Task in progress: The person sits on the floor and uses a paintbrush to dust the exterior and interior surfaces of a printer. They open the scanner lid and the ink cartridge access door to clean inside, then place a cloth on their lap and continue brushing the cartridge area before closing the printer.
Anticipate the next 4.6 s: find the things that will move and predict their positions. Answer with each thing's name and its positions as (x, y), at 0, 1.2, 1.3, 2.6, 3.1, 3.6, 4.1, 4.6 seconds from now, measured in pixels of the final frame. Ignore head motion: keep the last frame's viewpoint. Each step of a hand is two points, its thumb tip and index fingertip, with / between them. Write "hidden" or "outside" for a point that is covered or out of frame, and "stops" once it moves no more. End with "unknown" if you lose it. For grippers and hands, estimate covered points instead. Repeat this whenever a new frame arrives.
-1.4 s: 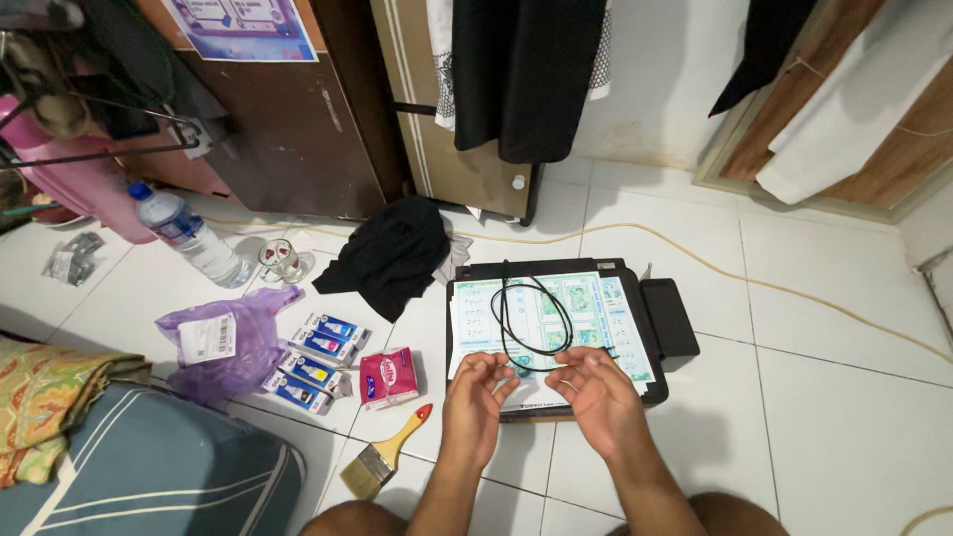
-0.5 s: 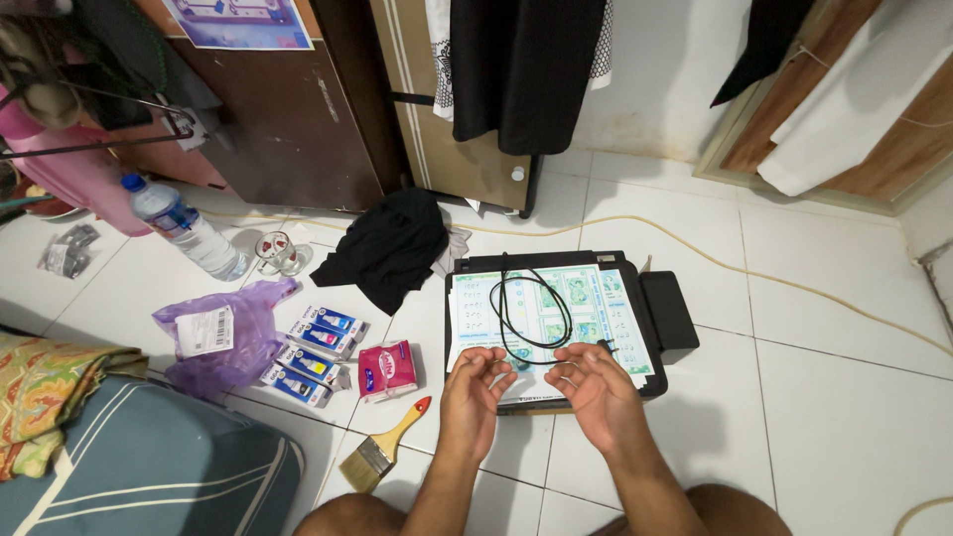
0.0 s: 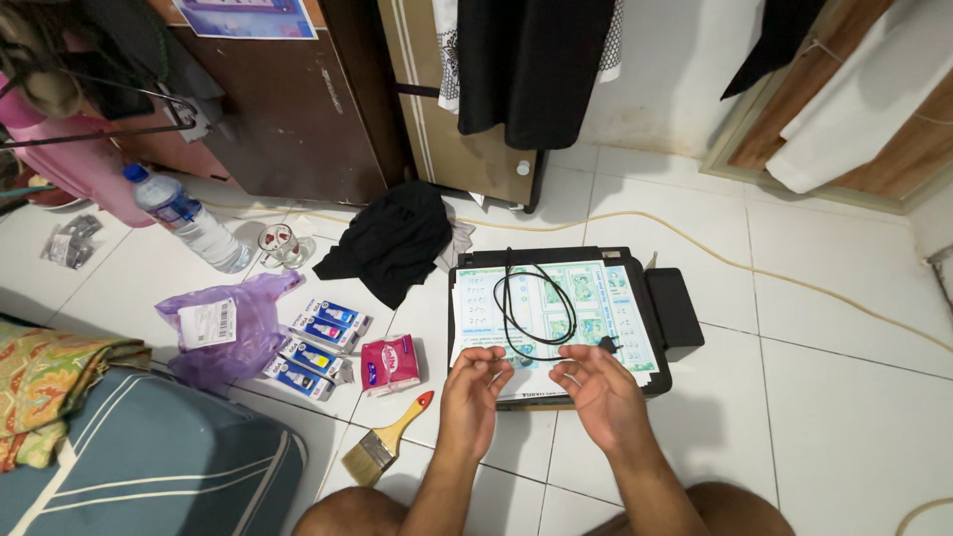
yellow paintbrush with red tip: (386, 439) (382, 441) (381, 441) (665, 294) (655, 202) (550, 227) (509, 236) (630, 204)
black power cord: (535, 307) (535, 307) (535, 307) (550, 298) (517, 267) (416, 258) (412, 286) (423, 274)
left hand: (483, 364)/(486, 358) (409, 407)/(405, 402) (411, 413)/(405, 406) (559, 347)/(566, 332) (523, 295)/(528, 292) (407, 248)/(408, 248) (419, 298)/(398, 308) (474, 269)/(440, 253)
right hand: (598, 350)/(579, 354) (589, 379)/(574, 381) (589, 387)/(575, 387) (658, 294)/(664, 292) (656, 198)/(659, 201) (558, 219)/(560, 226) (511, 229)/(511, 227) (640, 213)/(633, 216)

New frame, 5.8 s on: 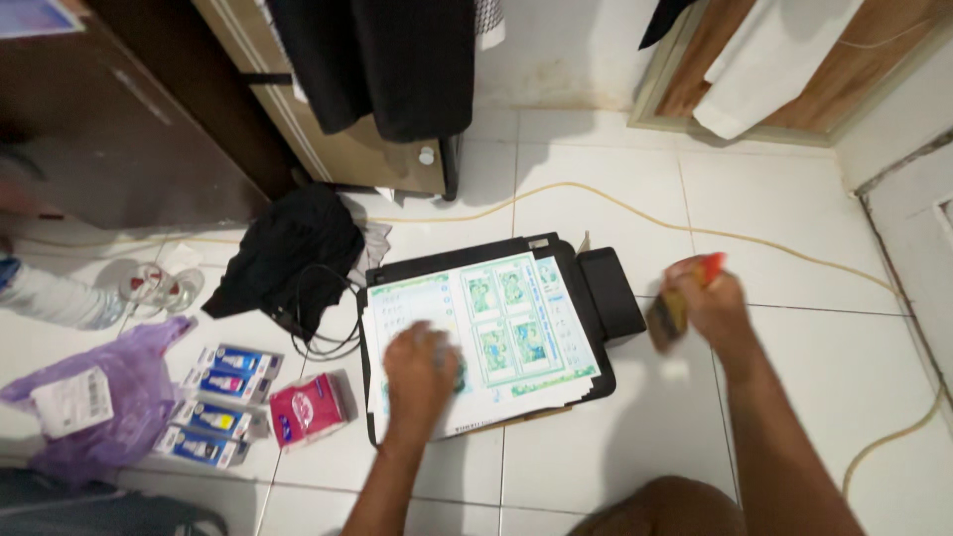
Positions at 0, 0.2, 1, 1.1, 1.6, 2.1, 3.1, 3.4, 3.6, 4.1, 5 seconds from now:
yellow paintbrush with red tip: (681, 302) (597, 295) (513, 301) (510, 298) (514, 314) (619, 344) (615, 461) (608, 436) (620, 384) (610, 377) (532, 321)
stack of green-printed worksheets: (476, 342) (476, 342) (473, 355) (474, 356) (478, 395) (463, 414) (471, 395) (467, 376) (480, 329) (482, 334) (471, 367)
left hand: (451, 351)/(440, 335) (393, 374)/(372, 358) (475, 432)/(487, 427) (474, 433)/(487, 429) (472, 438)/(475, 428) (442, 441)/(455, 421) (371, 430)/(358, 422) (382, 409)/(380, 379) (386, 375)/(383, 354) (408, 368)/(404, 350) (469, 471)/(466, 458)
right hand: (675, 273)/(668, 275) (593, 299)/(586, 279) (475, 290)/(456, 274) (473, 292)/(457, 278) (473, 315)/(467, 317) (583, 344)/(605, 362) (561, 410)/(573, 413) (563, 394)/(565, 384) (586, 349)/(596, 351) (568, 339)/(583, 339) (486, 313)/(469, 283)

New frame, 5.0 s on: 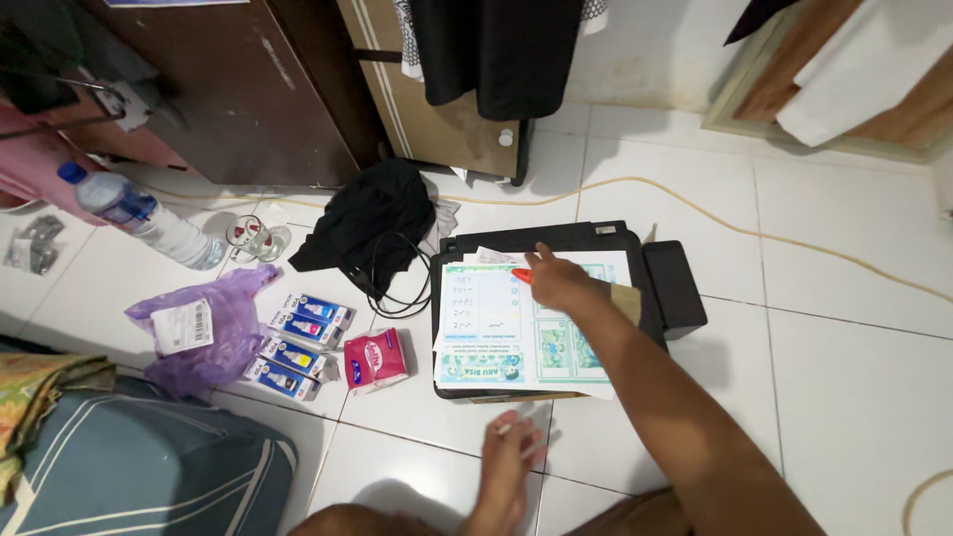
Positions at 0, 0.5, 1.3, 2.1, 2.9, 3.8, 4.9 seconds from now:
yellow paintbrush with red tip: (588, 292) (587, 292) (647, 263) (608, 326) (475, 350) (438, 300) (670, 259)
stack of green-printed worksheets: (529, 325) (531, 335) (523, 369) (291, 277) (289, 323) stops
left hand: (516, 421)/(512, 411) (519, 381)/(519, 372) (516, 401)/(508, 384) (290, 312)/(275, 303) (336, 347)/(323, 349) (512, 392)/(508, 369) (507, 391)/(505, 359)
right hand: (545, 279)/(530, 251) (541, 283)/(527, 270) (639, 239)/(645, 253) (623, 284)/(605, 300) (502, 336)/(499, 329) (466, 285)/(462, 280) (667, 245)/(671, 256)

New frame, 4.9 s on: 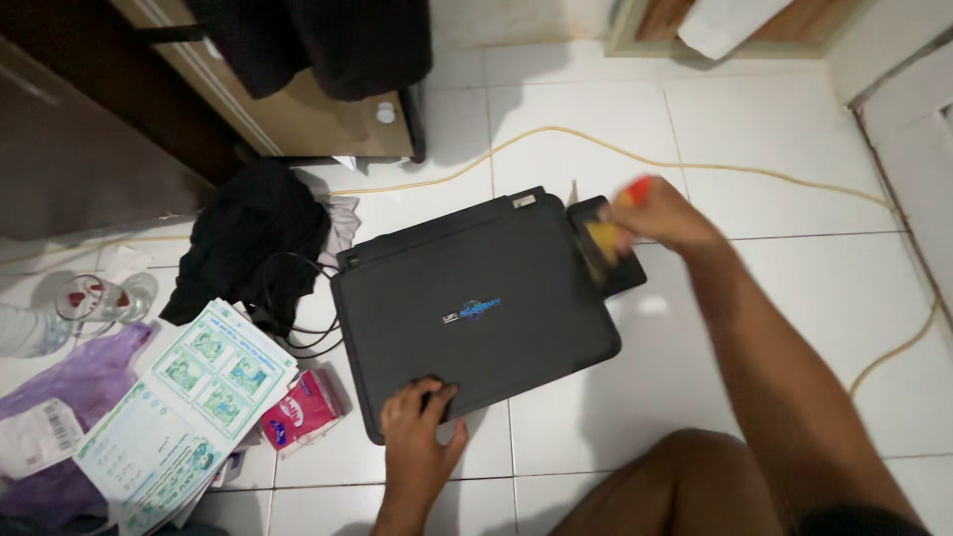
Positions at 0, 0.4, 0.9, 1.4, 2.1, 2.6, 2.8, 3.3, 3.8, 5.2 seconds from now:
yellow paintbrush with red tip: (610, 231) (653, 284) (696, 203) (654, 339) (684, 234) (646, 153) (617, 124) (432, 177) (488, 161) (318, 340)
left hand: (461, 423)/(451, 389) (470, 417)/(459, 379) (593, 376)/(593, 345) (590, 377)/(590, 345) (608, 341)/(597, 331) (597, 347)/(587, 330) (593, 349)/(586, 332) (479, 357)/(475, 342) (461, 352)/(458, 339) (207, 389)/(202, 381)
right hand: (604, 216)/(611, 227) (652, 274)/(647, 273) (682, 222)/(682, 211) (666, 360)/(662, 353) (693, 214)/(689, 219) (657, 142)/(654, 146) (610, 119)/(607, 125) (421, 167)/(433, 171) (478, 163)/(494, 151) (324, 330)/(335, 324)

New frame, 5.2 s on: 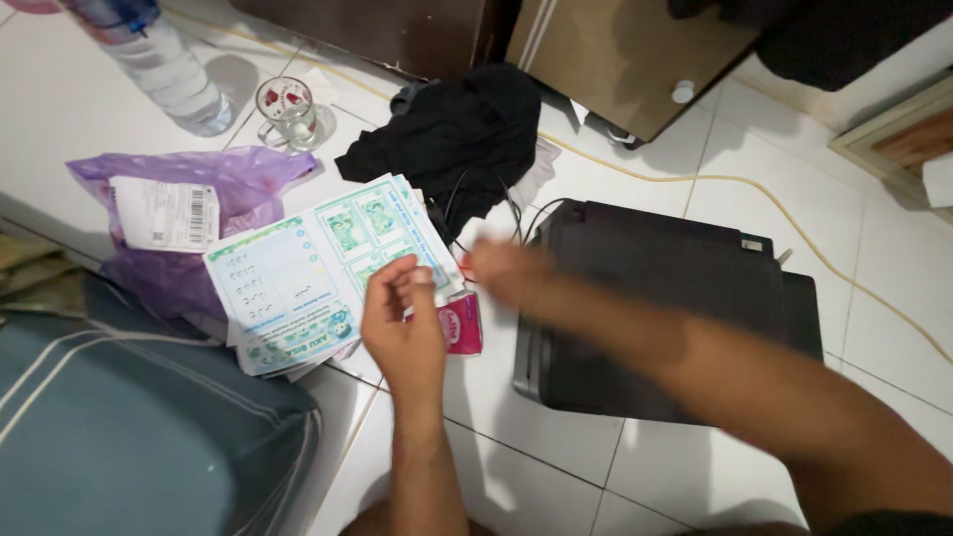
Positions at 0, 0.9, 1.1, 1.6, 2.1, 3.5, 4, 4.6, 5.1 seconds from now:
yellow paintbrush with red tip: (479, 266) (755, 405) (799, 449) outside (877, 444) (908, 314) (889, 292) (666, 272) (919, 326)
black printer with scanner lid: (663, 316) (663, 316) (663, 316) (728, 357) (692, 303) (682, 301) stops
left hand: (421, 273)/(414, 261) (624, 382)/(626, 354) (632, 440)/(646, 410) (740, 336)/(749, 326) (747, 109)/(751, 94) (593, 351)/(586, 332) (590, 350)/(584, 333) (575, 349)/(575, 335) (547, 346)/(550, 329)
right hand: (491, 260)/(504, 259) (788, 424)/(774, 409) (825, 466)/(813, 454) (900, 535)/(889, 525) (874, 439)/(878, 439) (922, 309)/(927, 310) (886, 288)/(898, 289) (666, 278)/(677, 282) (919, 316)/(920, 317)

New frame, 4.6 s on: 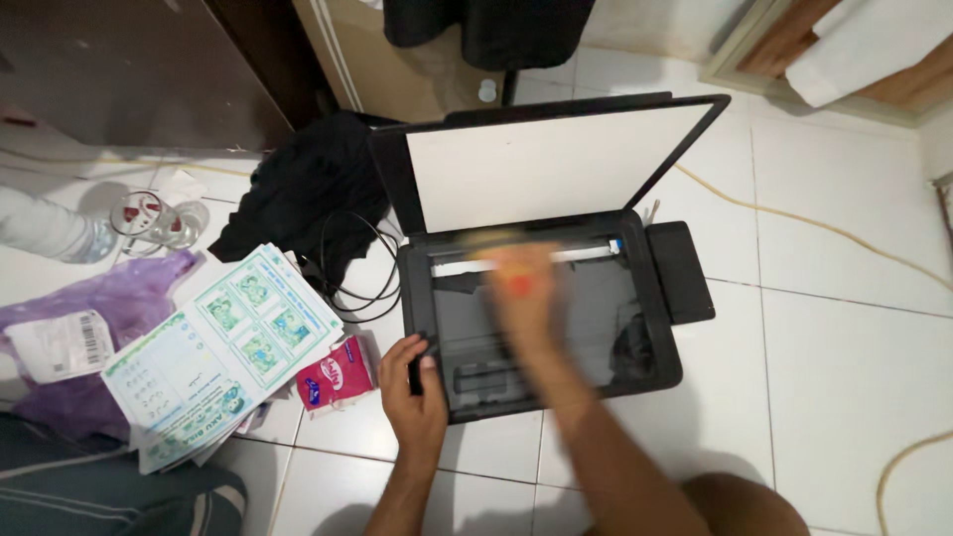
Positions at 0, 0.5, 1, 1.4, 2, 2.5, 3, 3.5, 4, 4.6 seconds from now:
yellow paintbrush with red tip: (503, 261) (742, 246) (478, 261) (518, 297) (789, 356) (729, 263) (801, 367) (730, 288) (736, 191) (688, 225)
black printer with scanner lid: (536, 283) (536, 283) (536, 283) (536, 283) (536, 283) (536, 283) (536, 283) (536, 283) (527, 263) (532, 263)
left hand: (425, 359)/(423, 346) (405, 363)/(402, 347) (253, 415)/(257, 395) (303, 392)/(305, 373) (337, 373)/(341, 360) (387, 372)/(393, 362) (399, 371)/(405, 359) (359, 289)/(358, 267) (373, 162)/(377, 146) (377, 168)/(381, 153)
right hand: (503, 267)/(517, 267) (740, 236)/(740, 237) (459, 300)/(463, 304) (490, 346)/(481, 333) (753, 345)/(755, 348) (672, 262)/(679, 255) (753, 348)/(751, 353) (715, 300)/(711, 292) (691, 194)/(702, 176) (635, 230)/(644, 221)

